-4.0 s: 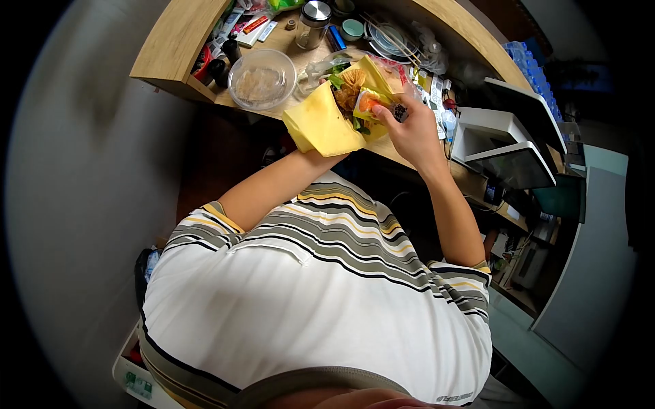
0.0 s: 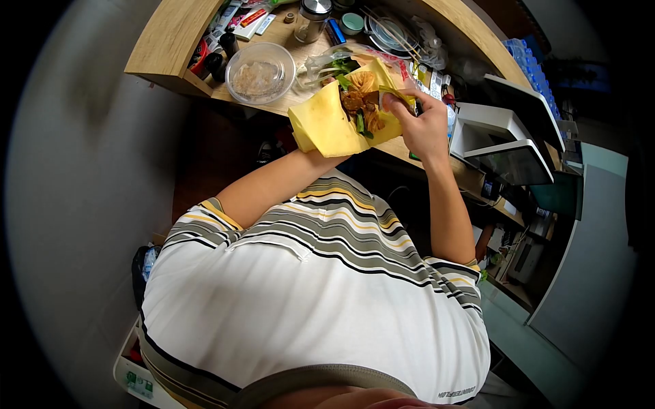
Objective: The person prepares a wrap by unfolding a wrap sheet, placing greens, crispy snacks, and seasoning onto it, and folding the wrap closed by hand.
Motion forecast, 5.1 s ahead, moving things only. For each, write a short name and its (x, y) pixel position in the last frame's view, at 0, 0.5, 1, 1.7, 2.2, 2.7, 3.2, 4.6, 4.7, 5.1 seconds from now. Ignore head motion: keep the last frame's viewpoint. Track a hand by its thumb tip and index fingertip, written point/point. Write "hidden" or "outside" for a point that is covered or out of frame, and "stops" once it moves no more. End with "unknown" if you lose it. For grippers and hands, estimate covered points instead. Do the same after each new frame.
yellow wrap with filling: hidden (344, 107) (347, 102) (347, 101) (366, 97) (362, 95) (355, 84) (355, 88) (355, 89) (361, 92)
small orange and yellow seasoning packet: (397, 101) (408, 94) (411, 89) (397, 95) (403, 94) (409, 107) (382, 110) (386, 110) (385, 110) (403, 108)
right hand: (389, 99)/(392, 99) (405, 90)/(404, 91) (424, 81)/(398, 79) (410, 86)/(385, 85) (415, 85)/(387, 81) (427, 97)/(394, 83) (390, 104)/(374, 101) (395, 105)/(379, 99) (394, 104)/(378, 99) (414, 102)/(392, 92)

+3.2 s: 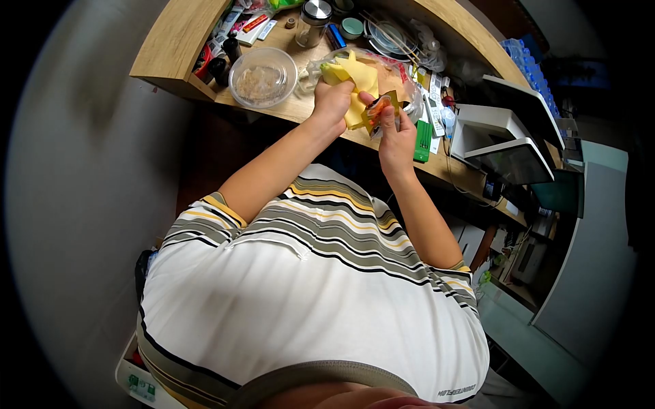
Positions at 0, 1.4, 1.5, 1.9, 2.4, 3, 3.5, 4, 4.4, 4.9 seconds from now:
yellow wrap with filling: (355, 87) (355, 90) (355, 91) (361, 94) (390, 110) (465, 219) (474, 234) (471, 228) (489, 239) (484, 193)
small orange and yellow seasoning packet: (381, 110) (385, 111) (384, 111) (401, 109) (425, 133) (485, 249) (474, 222) hidden hidden hidden
left hand: (352, 80)/(354, 73) (368, 79)/(366, 77) (369, 80)/(367, 79) (367, 85)/(368, 79) (395, 105)/(402, 97) (471, 216)/(469, 215) (477, 233)/(474, 232) (474, 227)/(470, 225) (493, 239)/(489, 236) (489, 193)/(486, 183)
right hand: (389, 105)/(373, 102) (394, 106)/(379, 101) (392, 105)/(377, 101) (412, 102)/(391, 93) (436, 137)/(422, 123) (483, 253)/(487, 246) (473, 223)/(471, 222) (467, 203)/(465, 202) (502, 244)/(501, 245) (500, 197)/(497, 198)

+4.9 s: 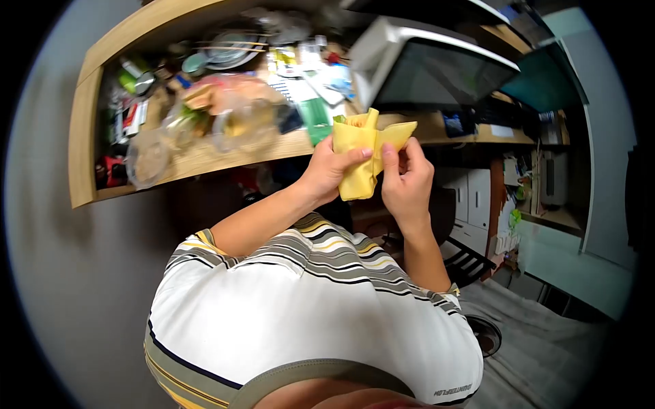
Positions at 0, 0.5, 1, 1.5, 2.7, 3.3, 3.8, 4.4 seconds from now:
yellow wrap with filling: (360, 153) (161, 135) (176, 123) (189, 121) (157, 153) (100, 188) (77, 213) (78, 360)
left hand: (368, 150)/(369, 135) (132, 136)/(154, 113) (133, 130)/(155, 105) (158, 120)/(180, 95) (140, 158)/(146, 128) (105, 202)/(95, 179) (100, 253)/(71, 215) (77, 341)/(74, 351)
right hand: (387, 145)/(388, 148) (193, 93)/(197, 93) (201, 82)/(210, 90) (180, 110)/(196, 91) (164, 143)/(164, 123) (126, 230)/(113, 217) (101, 253)/(95, 237) (80, 355)/(73, 354)

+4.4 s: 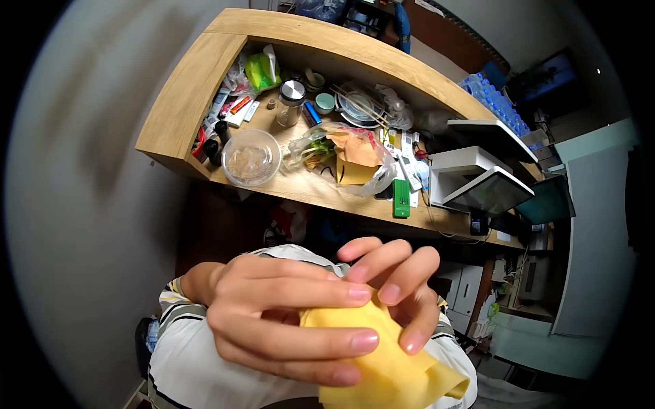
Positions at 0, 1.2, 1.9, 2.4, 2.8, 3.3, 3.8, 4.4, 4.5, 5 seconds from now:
yellow wrap with filling: (387, 363) (269, 297) (339, 340) (324, 322) (291, 316) (299, 231) (295, 169) (311, 174) (309, 176) (312, 185)
left hand: (342, 340)/(353, 358) (245, 312)/(240, 315) (293, 352)/(306, 344) (271, 336)/(293, 321) (261, 319)/(264, 315) (272, 228)/(263, 210) (281, 208)/(264, 162) (298, 220)/(276, 163) (297, 220)/(273, 164) (290, 219)/(272, 184)
right hand: (375, 356)/(396, 348) (321, 346)/(306, 338) (368, 363)/(356, 350) (344, 342)/(353, 319) (316, 329)/(319, 302) (278, 250)/(298, 227) (293, 198)/(314, 166) (294, 202)/(322, 201) (292, 204)/(319, 203) (288, 229)/(312, 214)

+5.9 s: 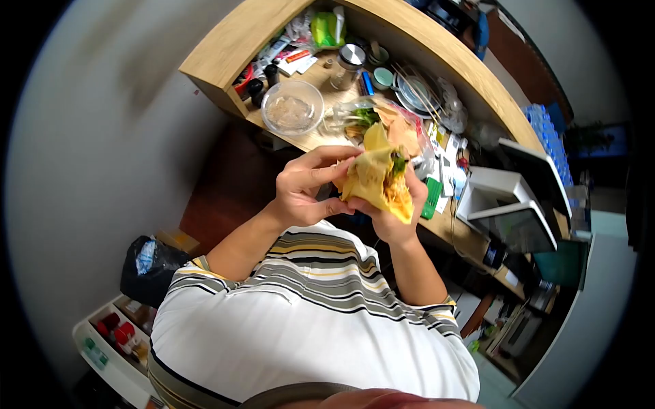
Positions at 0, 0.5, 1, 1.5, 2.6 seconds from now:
yellow wrap with filling: (379, 178) (320, 178) (152, 125) (123, 78) outside
left hand: (351, 214)/(355, 163) (295, 203)/(291, 164) (149, 142)/(144, 111) (116, 95)/(127, 68) outside
right hand: (347, 203)/(366, 164) (302, 221)/(324, 155) (147, 144)/(152, 110) (117, 95)/(123, 70) (220, 5)/outside

